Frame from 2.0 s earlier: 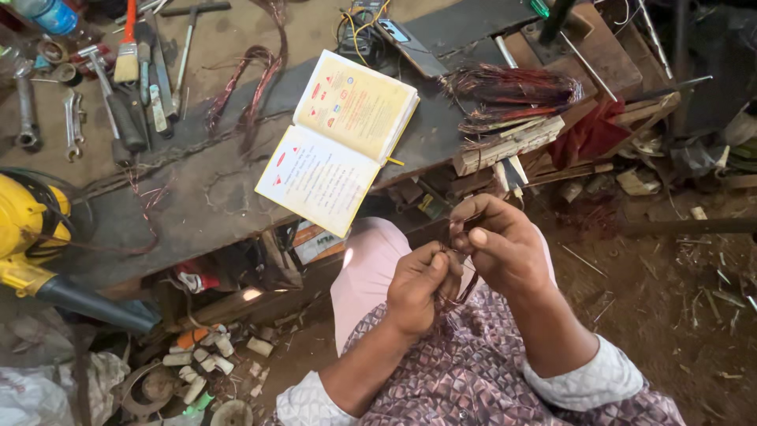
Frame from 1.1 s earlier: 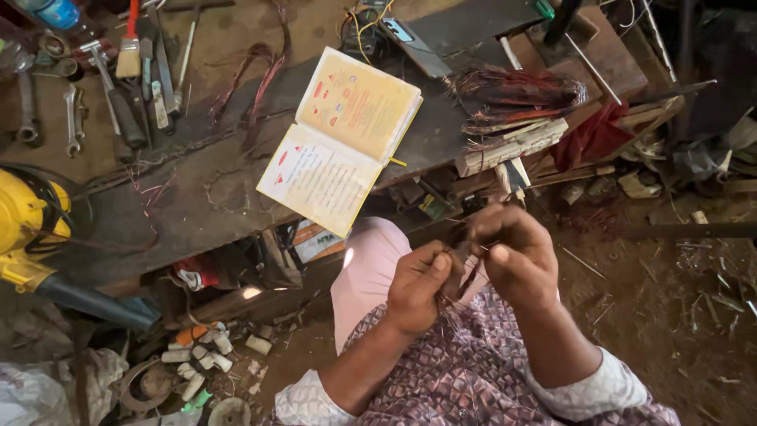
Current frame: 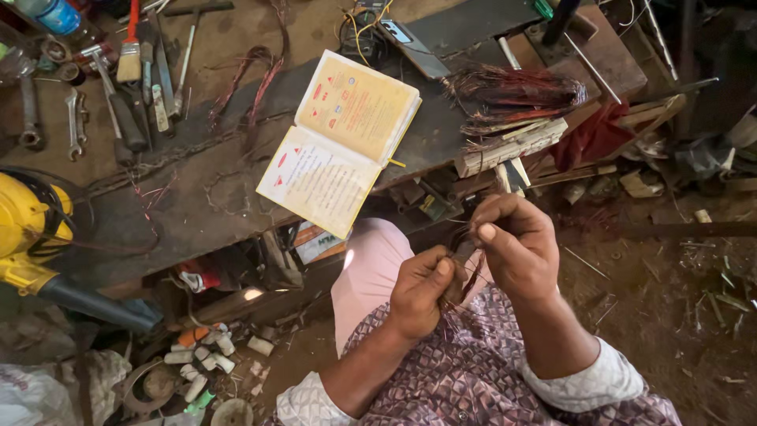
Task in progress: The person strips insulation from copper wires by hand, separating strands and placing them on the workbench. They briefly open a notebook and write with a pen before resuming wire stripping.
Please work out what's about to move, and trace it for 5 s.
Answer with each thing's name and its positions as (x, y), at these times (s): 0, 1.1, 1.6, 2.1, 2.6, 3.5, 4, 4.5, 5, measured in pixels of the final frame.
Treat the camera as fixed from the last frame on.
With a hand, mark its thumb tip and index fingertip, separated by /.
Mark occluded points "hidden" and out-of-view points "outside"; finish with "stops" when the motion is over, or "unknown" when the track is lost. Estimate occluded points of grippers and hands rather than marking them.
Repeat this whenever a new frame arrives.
short copper wire bundle: (466, 270) (443, 240) (399, 279) (258, 257) (201, 238) (100, 204) stops
yellow-covered notebook: (339, 142) (339, 142) (339, 142) (339, 142) (339, 142) (337, 151) (306, 157) (317, 135) (316, 154)
left hand: (445, 260)/(459, 280) (439, 274)/(434, 234) (386, 257)/(373, 244) (254, 225)/(250, 219) (140, 173)/(21, 162) (329, 224)/(339, 217) (324, 179)/(302, 163) (334, 154)/(318, 140) (291, 179)/(290, 179)
right hand: (487, 229)/(486, 221) (483, 259)/(488, 215) (411, 296)/(411, 294) (361, 313)/(352, 309) (416, 256)/(410, 253) (375, 100)/(415, 76) (346, 154)/(358, 125) (356, 157)/(367, 136) (373, 137)/(383, 129)

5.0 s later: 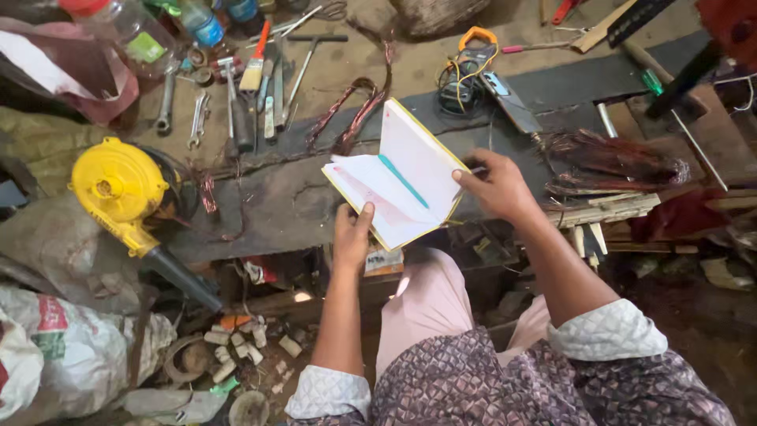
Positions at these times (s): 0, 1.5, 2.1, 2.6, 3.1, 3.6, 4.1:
yellow-covered notebook: (400, 183) (411, 183) (433, 179) (415, 176) stops
teal pen: (405, 181) (404, 170) (435, 135) (470, 198) (443, 248) (409, 216) (414, 217)
left hand: (369, 200)/(366, 199) (392, 243)/(390, 245) (435, 247)/(438, 242) (380, 214)/(369, 214) (408, 191)/(409, 178) (399, 223)/(419, 182) (389, 212)/(416, 193)
right hand: (455, 176)/(464, 170) (422, 203)/(423, 188) (449, 173)/(454, 175) (436, 222)/(439, 218) (414, 254)/(415, 250) (407, 239)/(406, 231) (405, 231)/(403, 225)

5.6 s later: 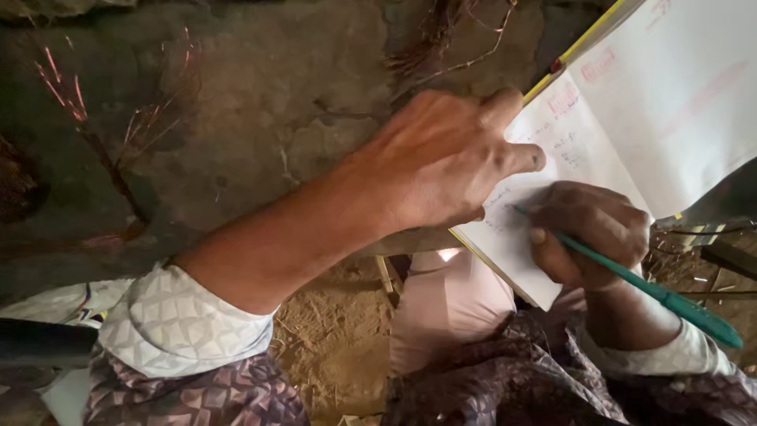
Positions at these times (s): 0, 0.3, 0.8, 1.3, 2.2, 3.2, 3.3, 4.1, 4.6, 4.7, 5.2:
yellow-covered notebook: (609, 148) (610, 144) (611, 143) (608, 144) (625, 150) (633, 172) stops
teal pen: (627, 276) (605, 290) (604, 295) (607, 295) (720, 226) hidden hidden hidden hidden hidden hidden
left hand: (500, 175)/(532, 155) (524, 159)/(528, 150) (496, 164)/(533, 161) (499, 163)/(532, 159) (460, 210)/(528, 163) (399, 75)/(412, 27) (375, 67)/(386, 33) outside outside outside outside
right hand: (530, 222)/(534, 213) (523, 239)/(529, 226) (517, 236)/(523, 226) (518, 234)/(523, 220) (581, 213)/(587, 215) (645, 193)/(659, 194) (633, 202)/(645, 201) (531, 210)/(526, 207) (520, 216)/(518, 213) (532, 215)/(529, 210) (520, 215)/(519, 211)

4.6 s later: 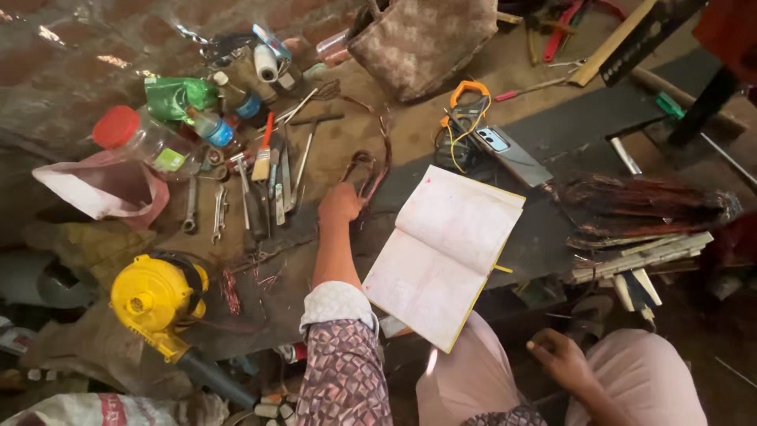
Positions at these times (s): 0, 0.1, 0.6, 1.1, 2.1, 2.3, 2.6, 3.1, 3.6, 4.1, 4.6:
U-shaped copper wire bundle: (360, 166) (361, 166) (366, 168) (248, 119) (259, 302) (387, 383) (445, 375) (522, 334) (496, 320) (644, 403) (624, 404)
left hand: (369, 197)/(355, 192) (364, 194)/(350, 192) (383, 168)/(367, 161) (237, 118)/(236, 114) (249, 310)/(255, 322) (343, 406)/(366, 388) (416, 392)/(429, 386) (517, 399)/(486, 350) (476, 292)/(502, 287) (614, 423)/(625, 411) (602, 417)/(620, 419)
right hand: (519, 336)/(526, 338) (521, 330)/(527, 330) (517, 334)/(522, 334) (512, 335)/(519, 335) (516, 329)/(519, 324) (472, 389)/(463, 351) (467, 381)/(450, 368) (589, 388)/(598, 387) (549, 373)/(535, 352) outside/(695, 404) outside/(681, 417)

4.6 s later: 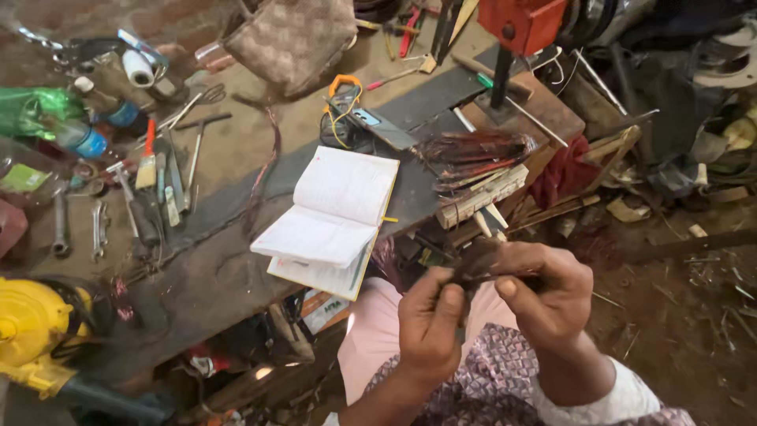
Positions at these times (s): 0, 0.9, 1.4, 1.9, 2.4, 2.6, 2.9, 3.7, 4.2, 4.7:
U-shaped copper wire bundle: (467, 270) (450, 285) (445, 296) (434, 294) (434, 291) (433, 289) (435, 292) (437, 290) (431, 299) (441, 288)
left hand: (456, 286)/(472, 288) (448, 277)/(456, 277) (440, 284)/(449, 285) (424, 279)/(436, 280) (427, 277)/(437, 279) (426, 278)/(436, 279) (431, 282)/(437, 281) (432, 283)/(440, 284) (425, 280)/(431, 279) (442, 286)/(447, 282)
right hand: (498, 275)/(499, 264) (506, 281)/(504, 271) (493, 289)/(492, 280) (482, 293)/(484, 278) (486, 295)/(497, 278) (480, 299)/(486, 283) (490, 296)/(499, 252) (469, 284)/(481, 260) (458, 317)/(460, 315) (471, 274)/(474, 270)

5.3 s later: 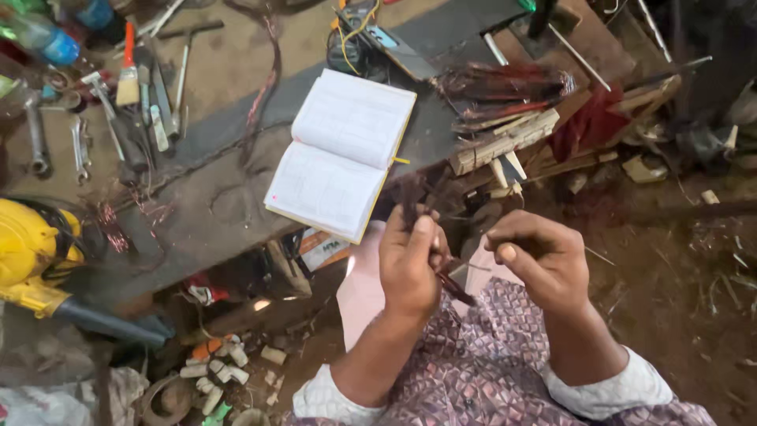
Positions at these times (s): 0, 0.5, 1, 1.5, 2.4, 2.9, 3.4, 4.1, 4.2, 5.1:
U-shaped copper wire bundle: (433, 246) (419, 250) (416, 252) (413, 250) (409, 249) (409, 249) (409, 249) (409, 251) (410, 251) (443, 249)
left hand: (425, 215)/(430, 216) (399, 214)/(408, 215) (393, 216)/(399, 221) (394, 216)/(401, 218) (389, 215)/(393, 221) (389, 215)/(393, 220) (388, 215)/(394, 219) (392, 216)/(394, 221) (394, 218)/(399, 222) (439, 238)/(444, 237)
right hand: (500, 247)/(494, 234) (477, 265)/(480, 257) (471, 274)/(473, 271) (465, 287)/(472, 278) (461, 282)/(467, 272) (461, 281)/(467, 272) (460, 280)/(466, 273) (455, 285)/(463, 278) (457, 284)/(464, 277) (482, 228)/(480, 224)

